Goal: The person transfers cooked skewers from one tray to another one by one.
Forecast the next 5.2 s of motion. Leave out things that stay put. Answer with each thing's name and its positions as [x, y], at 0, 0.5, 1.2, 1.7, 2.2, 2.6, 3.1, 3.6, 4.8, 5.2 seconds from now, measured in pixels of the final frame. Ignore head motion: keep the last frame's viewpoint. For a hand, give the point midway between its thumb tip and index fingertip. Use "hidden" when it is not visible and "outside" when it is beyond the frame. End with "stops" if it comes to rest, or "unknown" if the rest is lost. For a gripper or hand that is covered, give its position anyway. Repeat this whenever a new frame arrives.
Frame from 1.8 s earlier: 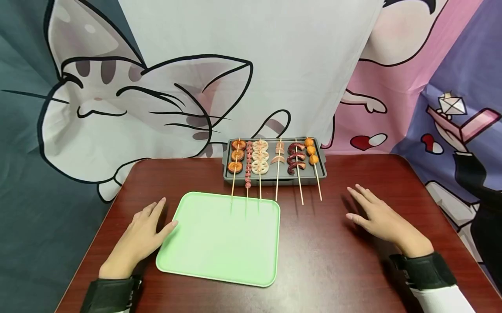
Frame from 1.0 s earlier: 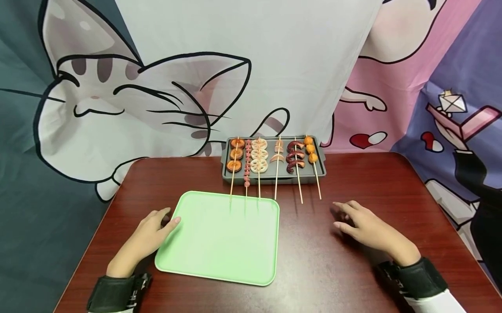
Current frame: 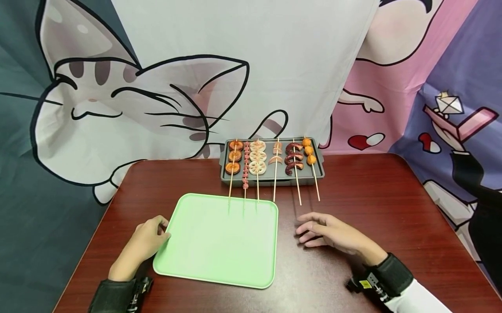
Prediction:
light green plastic tray: [220, 239] [227, 238] [236, 233] [243, 231] [248, 231] [254, 231] [265, 229] [271, 227] stops
left hand: [163, 231] [168, 233] [176, 233] [183, 233] [188, 233] [194, 232] [205, 230] [212, 229] [212, 225] [212, 205]
right hand: [295, 223] [283, 229] [285, 229] [291, 227] [296, 228] [301, 227] [311, 225] [316, 224] stops

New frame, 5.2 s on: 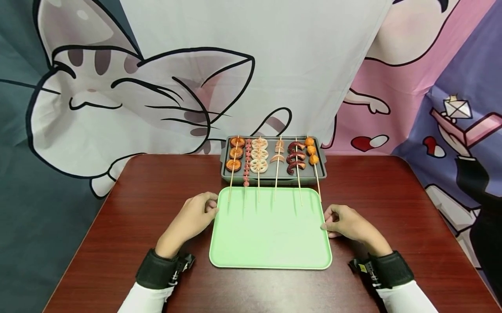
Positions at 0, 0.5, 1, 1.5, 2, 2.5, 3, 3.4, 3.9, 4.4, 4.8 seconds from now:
mushroom skewer: [233, 165] [233, 165] [233, 165] [233, 165] [235, 165] [235, 166] [234, 167] [234, 171] [232, 177] [229, 186] [228, 196]
left hand: [212, 203] [220, 187] [225, 184] [227, 185] [229, 184] [229, 185] [228, 190] [228, 195] [226, 204] [221, 215] [220, 226]

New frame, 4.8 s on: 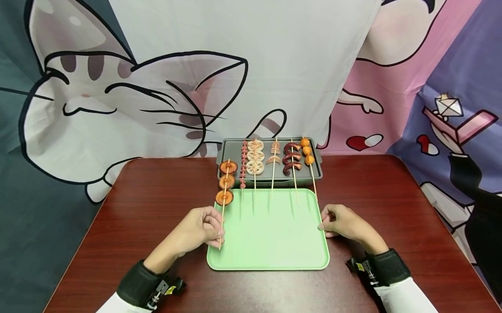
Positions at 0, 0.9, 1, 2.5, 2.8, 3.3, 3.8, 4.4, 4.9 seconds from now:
mushroom skewer: [224, 198] [223, 216] [223, 219] [223, 238] stops
left hand: [217, 228] [214, 250] [214, 254] [216, 271] [216, 268] [212, 268] [214, 269] [211, 243] [208, 209]

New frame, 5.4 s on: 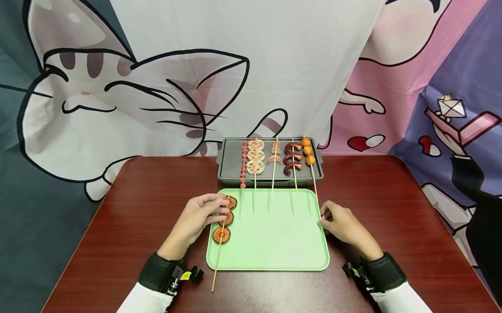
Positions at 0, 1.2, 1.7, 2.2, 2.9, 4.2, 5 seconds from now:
skewer of small red meat pieces: [243, 170] [243, 171] [241, 172] [241, 178] [240, 190] [233, 224] [234, 237]
left hand: [219, 199] [237, 198] [236, 200] [235, 210] [230, 228] [222, 267] [224, 278]

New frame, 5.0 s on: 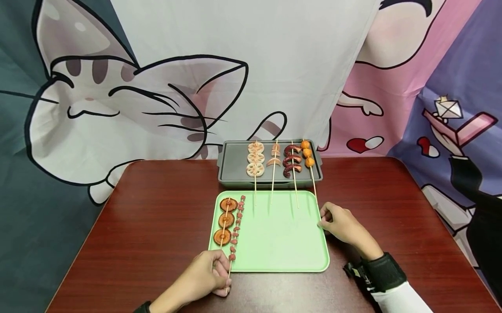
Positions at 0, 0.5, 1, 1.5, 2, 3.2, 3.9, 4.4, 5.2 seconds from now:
left hand: [224, 278] [224, 276] [228, 278] [229, 270] [225, 232] [240, 188] [250, 190] stops

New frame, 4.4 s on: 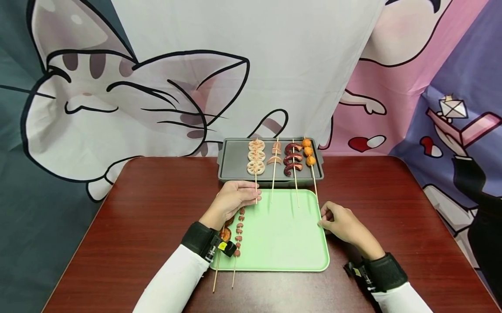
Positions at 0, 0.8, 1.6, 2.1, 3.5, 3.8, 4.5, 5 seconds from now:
lotus root slice skewer: [256, 168] [257, 167] [255, 177] [256, 188] [256, 229] [257, 234] stops
left hand: [252, 189] [252, 190] [249, 206] [249, 222] [252, 268] [252, 271] [253, 267] [248, 268]

